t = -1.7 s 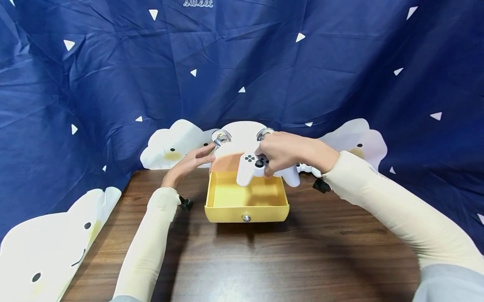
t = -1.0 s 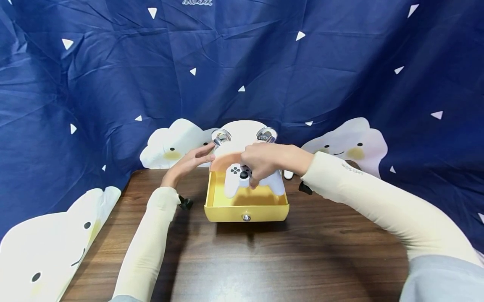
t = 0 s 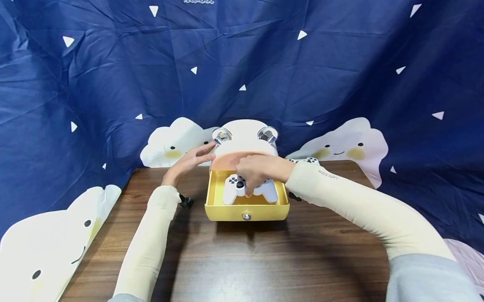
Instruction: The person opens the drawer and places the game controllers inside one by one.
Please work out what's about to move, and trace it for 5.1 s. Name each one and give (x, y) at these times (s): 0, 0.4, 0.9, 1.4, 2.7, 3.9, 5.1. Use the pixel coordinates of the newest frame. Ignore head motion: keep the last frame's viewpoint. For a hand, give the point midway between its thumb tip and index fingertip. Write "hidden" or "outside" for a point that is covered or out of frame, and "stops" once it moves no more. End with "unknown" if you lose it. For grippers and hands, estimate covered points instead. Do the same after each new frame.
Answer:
right hand: (253, 190) (253, 192) (252, 193) (253, 191) (254, 198) (248, 224) (247, 210)

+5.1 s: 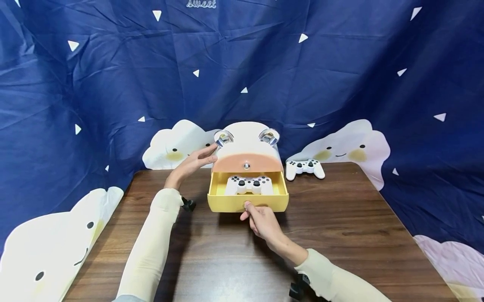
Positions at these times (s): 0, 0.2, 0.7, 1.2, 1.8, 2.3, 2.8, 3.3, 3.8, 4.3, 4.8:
yellow drawer: (248, 196) (247, 192) (247, 185) (247, 181) stops
pale green drawer: hidden hidden (242, 195) (242, 195) (242, 195) (242, 195) (247, 194) (247, 194) (248, 199) (248, 205) (249, 210)
right hand: (249, 211) (248, 205) (248, 195) (249, 188) (250, 185) (256, 199) (250, 199) (250, 200) (250, 209) (251, 221) (251, 229)

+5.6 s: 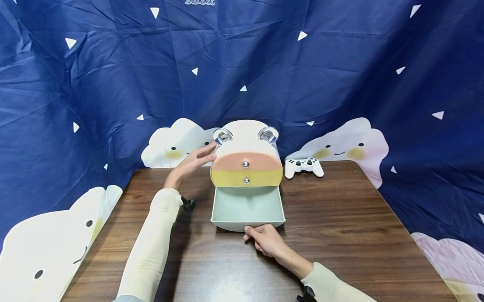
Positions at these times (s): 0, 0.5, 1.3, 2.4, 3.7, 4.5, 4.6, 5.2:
right hand: (250, 234) (251, 235) (281, 210) (306, 160) (307, 174) (312, 177) stops

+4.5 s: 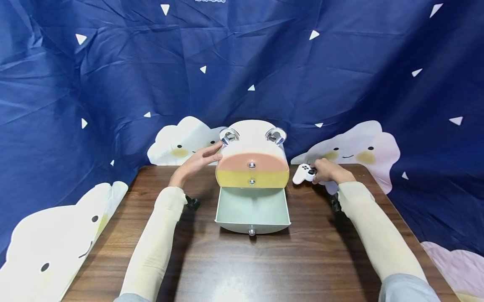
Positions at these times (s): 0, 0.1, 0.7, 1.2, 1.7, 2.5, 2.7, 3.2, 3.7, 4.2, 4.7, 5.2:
white game controller: (315, 174) (316, 174) (318, 172) (319, 174) (317, 178) (299, 183) (294, 181) (282, 183) (269, 190) (261, 195) (255, 202) (253, 205)
right hand: (319, 179) (320, 178) (319, 176) (318, 177) (318, 183) (302, 188) (298, 187) (287, 188) (273, 194) (264, 198) (260, 206) (257, 209)

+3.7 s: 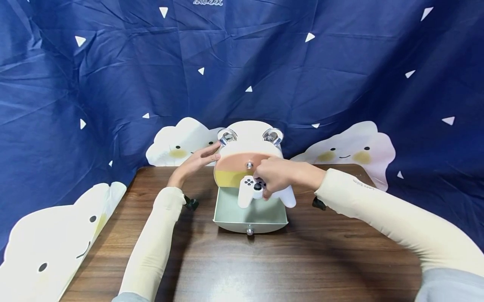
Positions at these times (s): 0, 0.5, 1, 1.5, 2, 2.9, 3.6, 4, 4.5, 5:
white game controller: (266, 190) (259, 194) (253, 202) stops
right hand: (270, 193) (261, 198) (257, 206) (255, 208) (255, 209) (255, 204) (254, 216) (250, 236) stops

